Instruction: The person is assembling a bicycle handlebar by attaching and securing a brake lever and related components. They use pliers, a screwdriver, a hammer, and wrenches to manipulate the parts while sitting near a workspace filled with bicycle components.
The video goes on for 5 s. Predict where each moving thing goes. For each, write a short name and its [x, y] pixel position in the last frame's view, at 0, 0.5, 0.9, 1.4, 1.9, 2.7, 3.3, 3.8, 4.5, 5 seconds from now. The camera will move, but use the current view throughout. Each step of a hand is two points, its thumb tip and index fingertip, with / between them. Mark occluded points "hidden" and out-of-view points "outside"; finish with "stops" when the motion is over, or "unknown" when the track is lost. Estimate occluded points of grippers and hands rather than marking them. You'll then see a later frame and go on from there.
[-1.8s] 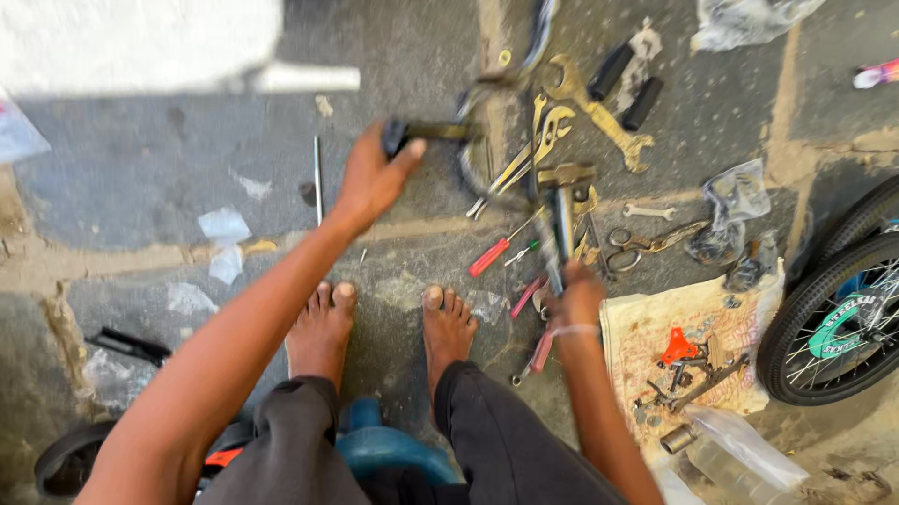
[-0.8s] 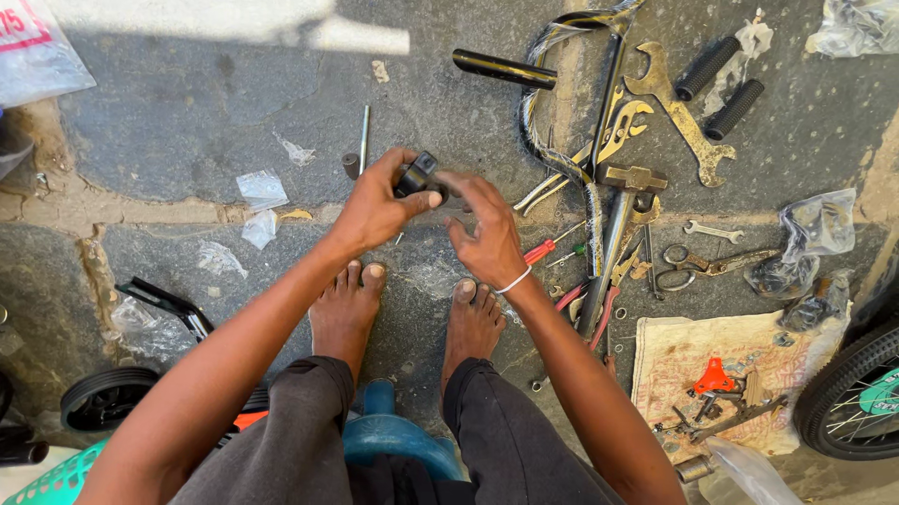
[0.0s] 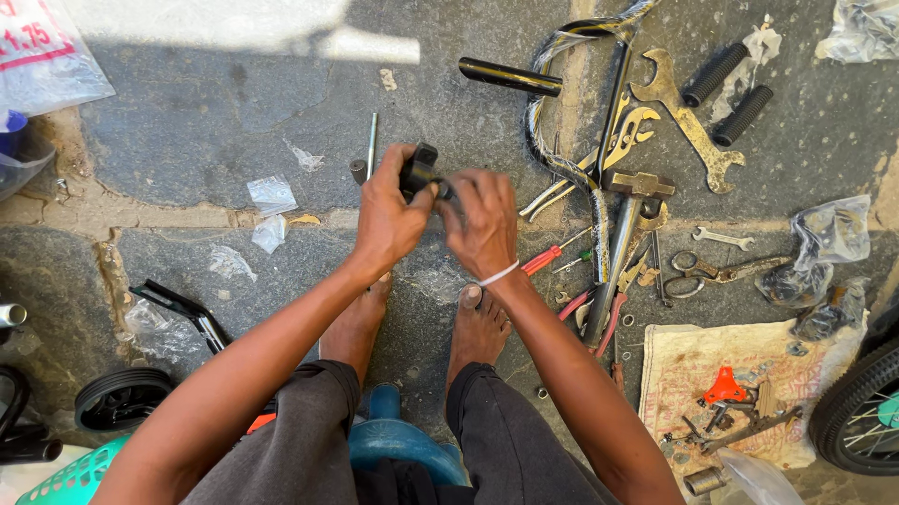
black plastic clamp bracket: [419, 168] [407, 180] [421, 181] [360, 154] [296, 138] [410, 167] [428, 151] [431, 175] [436, 214] [442, 196]
small black ring spacer: [441, 188] [459, 163] [461, 172] stops
black plastic-wrapped handlebar: [551, 109] [551, 109] [551, 109] [551, 109] [551, 109] [541, 132] [555, 142] stops
long dark nail: hidden hidden hidden hidden hidden hidden [462, 269] [471, 265] [507, 245] [496, 227]
left hand: [429, 187]/[421, 158] [424, 197]/[406, 163] [425, 200]/[417, 163] [374, 164]/[357, 147] [312, 144]/[295, 128] [426, 180]/[401, 164] [426, 169]/[410, 147] [388, 191]/[367, 185] [435, 232]/[431, 201] [442, 208]/[433, 188]
right hand: [443, 205]/[449, 183] [454, 181]/[464, 153] [483, 196]/[503, 173] [528, 331]/[531, 327] [574, 231]/[580, 224] [619, 96]/[621, 107] [458, 278]/[455, 271] [465, 262]/[469, 247] [493, 253]/[513, 225] [511, 223]/[521, 210]

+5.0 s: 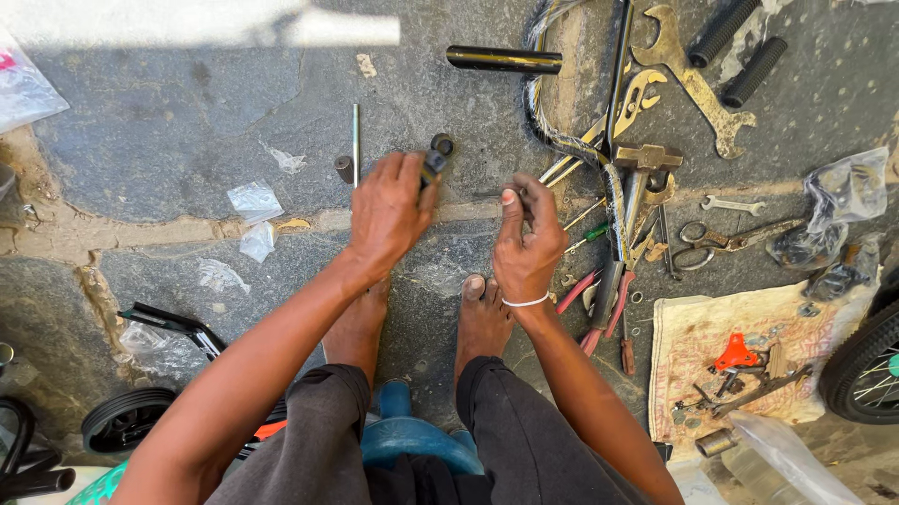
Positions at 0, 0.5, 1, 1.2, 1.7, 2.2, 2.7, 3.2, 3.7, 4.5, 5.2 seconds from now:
black plastic clamp bracket: [431, 166] [438, 163] [439, 162] [441, 164] hidden hidden hidden hidden hidden [437, 159] [425, 138]
pink-handled pliers: [612, 278] [612, 278] [612, 278] [612, 278] [612, 278] [612, 278] [612, 278] [752, 286] [483, 200] [510, 193] [500, 179]
long dark nail: [492, 196] [467, 161] [458, 158] [458, 159] [453, 163] [451, 160] [451, 159] [448, 158] [452, 164] hidden hidden
left hand: [432, 179]/[420, 158] [438, 182]/[427, 158] [438, 184]/[427, 156] [448, 181]/[428, 144] [444, 174]/[452, 153] [438, 158]/[446, 151] [446, 153]/[449, 149] [441, 156]/[446, 151] [440, 167]/[443, 160] [440, 184]/[419, 157] [374, 111]/[361, 88]
right hand: [508, 191]/[518, 176] [491, 172]/[491, 160] [470, 168]/[472, 156] [468, 170]/[467, 155] [460, 171]/[453, 148] [637, 278]/[645, 271] [617, 286]/[626, 282] [731, 292]/[740, 299] [486, 230]/[517, 190] [488, 237]/[524, 200] [497, 239]/[492, 272]

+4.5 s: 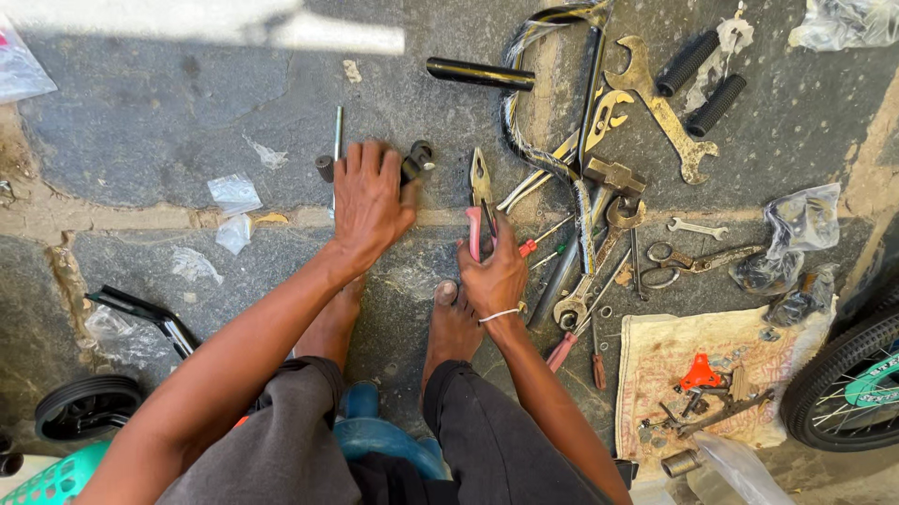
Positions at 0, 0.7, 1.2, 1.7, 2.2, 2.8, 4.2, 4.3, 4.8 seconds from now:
black plastic clamp bracket: [413, 164] [401, 141] [389, 117] [280, 192] [356, 234] [399, 237] [382, 243] [372, 245] outside
small black ring spacer: [421, 150] [421, 150] [421, 150] [421, 150] [427, 185] [409, 226] hidden hidden hidden
black plastic-wrapped handlebar: [528, 101] [528, 101] [528, 101] [528, 101] [528, 101] [528, 101] [528, 101] [528, 101] [567, 143]
long dark nail: hidden hidden [422, 209] [400, 229] stops
left hand: [416, 188]/[395, 162] [355, 117]/[343, 96] [426, 129]/[397, 87] [301, 166]/[285, 156] [378, 237]/[356, 216] [394, 247]/[411, 223] [387, 234]/[388, 220] [378, 223]/[377, 208] outside
right hand: [461, 240]/[495, 207] [467, 239]/[462, 270] [443, 228]/[448, 245] [427, 208]/[435, 191] [423, 182]/[417, 166] [396, 247]/[412, 234] [387, 275]/[387, 217] [434, 199]/[452, 152] [596, 71]/[639, 58]

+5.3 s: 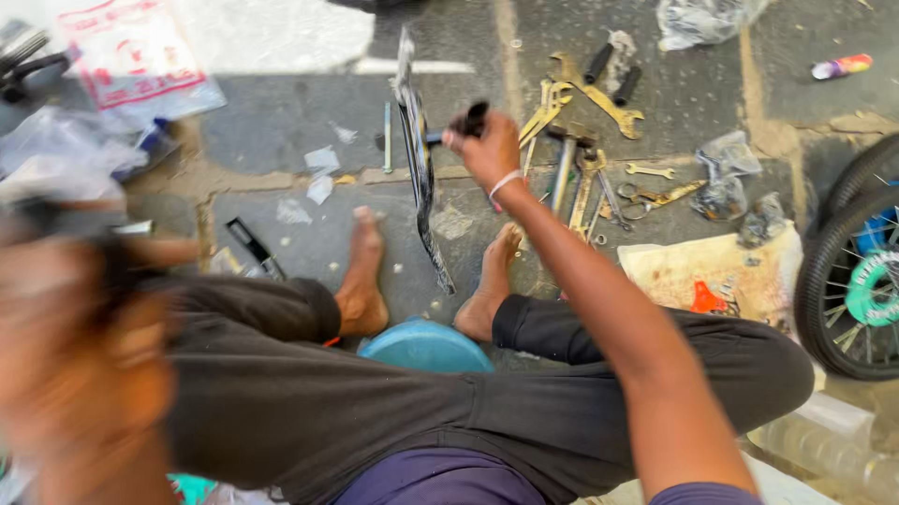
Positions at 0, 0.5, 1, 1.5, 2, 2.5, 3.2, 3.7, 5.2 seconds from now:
black plastic clamp bracket: [84, 245] [382, 262] [402, 273] [402, 269] [383, 246] [385, 234] [432, 213] [434, 218] [424, 222]
black plastic-wrapped handlebar: [419, 151] [383, 180] stops
pink-handled pliers: [474, 157] [474, 157] [474, 157] [474, 157] [474, 157] [484, 152] [477, 217] [439, 210] [443, 224]
left hand: [81, 170]/[120, 172] [354, 234]/[378, 251] [385, 258]/[398, 250] [383, 253]/[401, 246] [354, 219]/[381, 231] [369, 222]/[378, 202] [426, 206]/[424, 185] [434, 209]/[426, 186] [362, 182]/[443, 175]
right hand: [445, 136]/[452, 130] [461, 221]/[463, 202] [419, 275]/[435, 273] [440, 268]/[423, 289] [504, 165]/[510, 171] [499, 156]/[507, 163] [486, 270]/[494, 213] [473, 263]/[447, 208] [440, 269]/[452, 241]

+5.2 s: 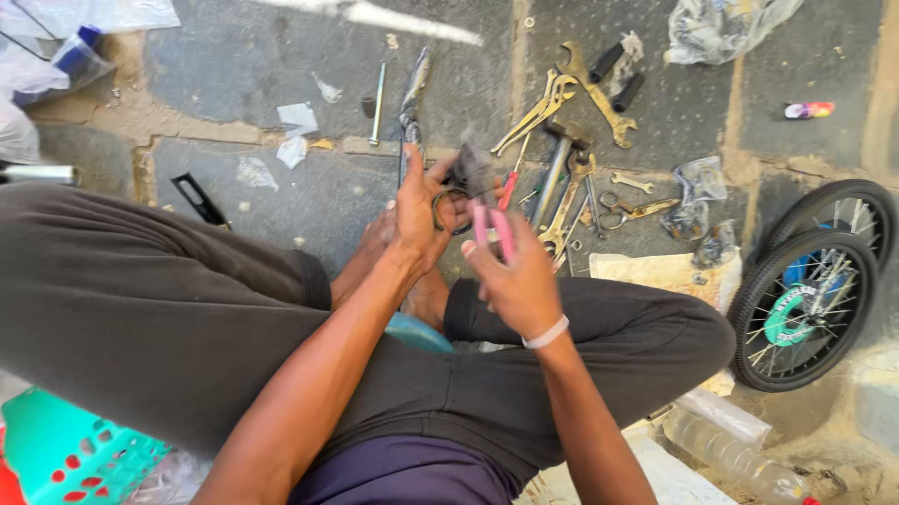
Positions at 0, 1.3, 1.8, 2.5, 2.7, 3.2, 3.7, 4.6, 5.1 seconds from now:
black plastic clamp bracket: [454, 196] [463, 182] [463, 185] [463, 178] [464, 179] [459, 180] [463, 161] [452, 76] [446, 31]
black plastic-wrapped handlebar: [412, 133] [412, 133] [412, 133] [412, 133] [412, 133] [412, 133] [426, 128] [456, 59] [471, 24]
pink-handled pliers: [483, 199] [516, 195] [504, 197] [477, 195] [476, 195] [482, 208] [828, 249] [565, 192] [565, 192]
left hand: [402, 147]/[476, 154] [448, 159]/[468, 162] [449, 160]/[466, 166] [449, 159]/[458, 160] [450, 160]/[457, 162] [447, 164]/[453, 158] [485, 160]/[454, 140] [473, 36]/[458, 25] [458, 43]/[451, 31]
right hand: [477, 242]/[489, 216] [493, 233]/[496, 217] [496, 237]/[499, 223] [475, 233]/[491, 226] [474, 235]/[489, 227] [481, 225]/[499, 218] [792, 296]/[809, 268] [472, 188]/[467, 170] [413, 169]/[405, 154]

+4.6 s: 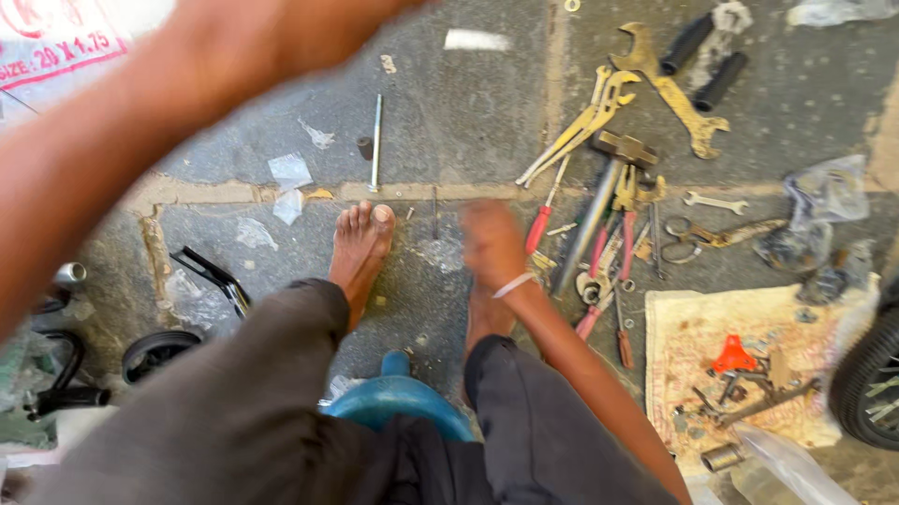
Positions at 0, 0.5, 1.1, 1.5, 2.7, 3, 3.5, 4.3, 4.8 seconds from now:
black plastic clamp bracket: [384, 135] [375, 60] [407, 175] [414, 202] [409, 214] [408, 210] [406, 108] [403, 131] [403, 139]
black plastic-wrapped handlebar: [392, 106] [417, 46] [374, 119] [379, 147] [379, 157] [378, 152] [417, 86] [411, 103] [402, 105]
small silver screw: [409, 213] [409, 213] [409, 213] [409, 213] [409, 213] [409, 213] [409, 213] [432, 163] [429, 160]
left hand: [396, 83]/[374, 63] [393, 79]/[387, 55] [383, 190]/[389, 166] [392, 224]/[399, 206] [387, 230]/[392, 212] [385, 229]/[403, 200] [405, 132]/[405, 92] [407, 148]/[406, 112] [411, 153]/[406, 119]
right hand: [470, 233]/[460, 213] [403, 202]/[391, 184] [456, 182]/[456, 175] [429, 204]/[427, 196] [422, 229]/[416, 211] [441, 230]/[425, 211] [433, 220]/[412, 193] [426, 150]/[431, 151] [420, 150]/[427, 135]

